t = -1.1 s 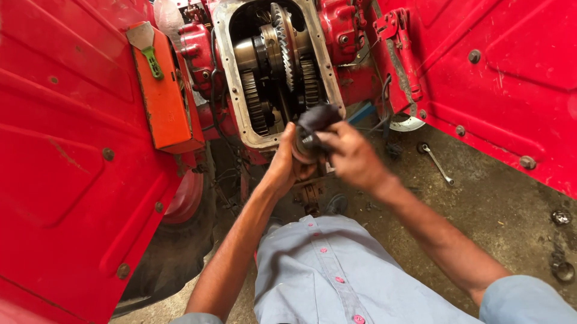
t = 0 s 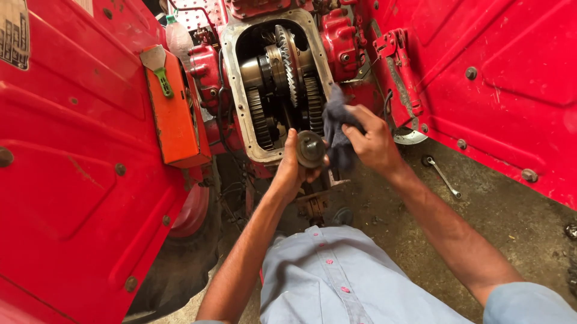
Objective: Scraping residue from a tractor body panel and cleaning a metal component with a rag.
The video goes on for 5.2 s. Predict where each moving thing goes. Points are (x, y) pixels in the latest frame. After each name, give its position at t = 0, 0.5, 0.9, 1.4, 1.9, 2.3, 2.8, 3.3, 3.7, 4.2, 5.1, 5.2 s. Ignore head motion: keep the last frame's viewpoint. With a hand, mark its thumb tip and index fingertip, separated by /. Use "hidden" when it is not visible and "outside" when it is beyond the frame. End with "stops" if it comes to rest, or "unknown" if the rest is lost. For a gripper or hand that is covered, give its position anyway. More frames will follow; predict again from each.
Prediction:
round metal plug component: (310, 148) (316, 162) (314, 157) (320, 161) (326, 155) (326, 153) (318, 145) (319, 156) (322, 172) (308, 165) (309, 150) (304, 152)
dark grey rag: (339, 129) (334, 119) (344, 133) (329, 137) (345, 130) (333, 148) (338, 144) (341, 149) (315, 137) (310, 147) (323, 126) (335, 118)
left hand: (287, 131)/(323, 145) (297, 136)/(332, 169) (297, 134)/(331, 158) (309, 136)/(325, 157) (313, 142)/(336, 147) (318, 138)/(318, 140) (328, 153)/(310, 130) (320, 160)/(319, 145) (305, 155)/(309, 145) (298, 151)/(324, 151) (297, 150)/(312, 143) (291, 149)/(310, 138)
right hand: (347, 125)/(338, 112) (349, 136)/(324, 124) (367, 134)/(347, 114) (327, 151)/(328, 137) (351, 121)/(342, 118) (331, 153)/(322, 141) (331, 148)/(327, 140) (336, 144)/(333, 139) (318, 163)/(312, 150) (314, 158)/(307, 140) (327, 130)/(324, 119) (333, 119)/(335, 110)

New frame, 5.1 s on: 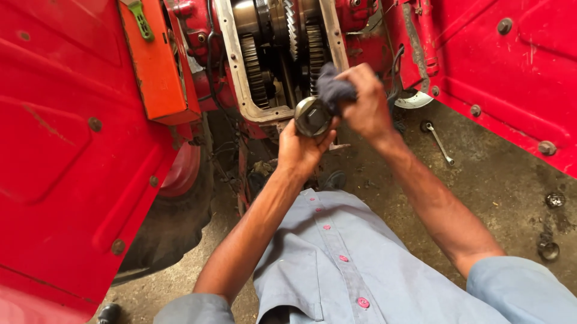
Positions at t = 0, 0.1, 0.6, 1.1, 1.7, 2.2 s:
round metal plug component: (313, 116) (308, 117) (298, 98) (306, 132) (313, 114) (328, 125)
dark grey rag: (334, 89) (351, 81) (340, 107) (313, 104) (319, 88) (324, 94)
left hand: (300, 115)/(317, 108) (294, 113)/(316, 102) (286, 100)/(306, 87) (300, 105)/(311, 99) (303, 109)/(311, 109) (325, 120)/(321, 110)
right hand: (338, 94)/(336, 81) (347, 82)/(352, 71) (345, 122)/(341, 118) (308, 117)/(310, 106) (321, 79)/(314, 82) (327, 85)/(309, 86)

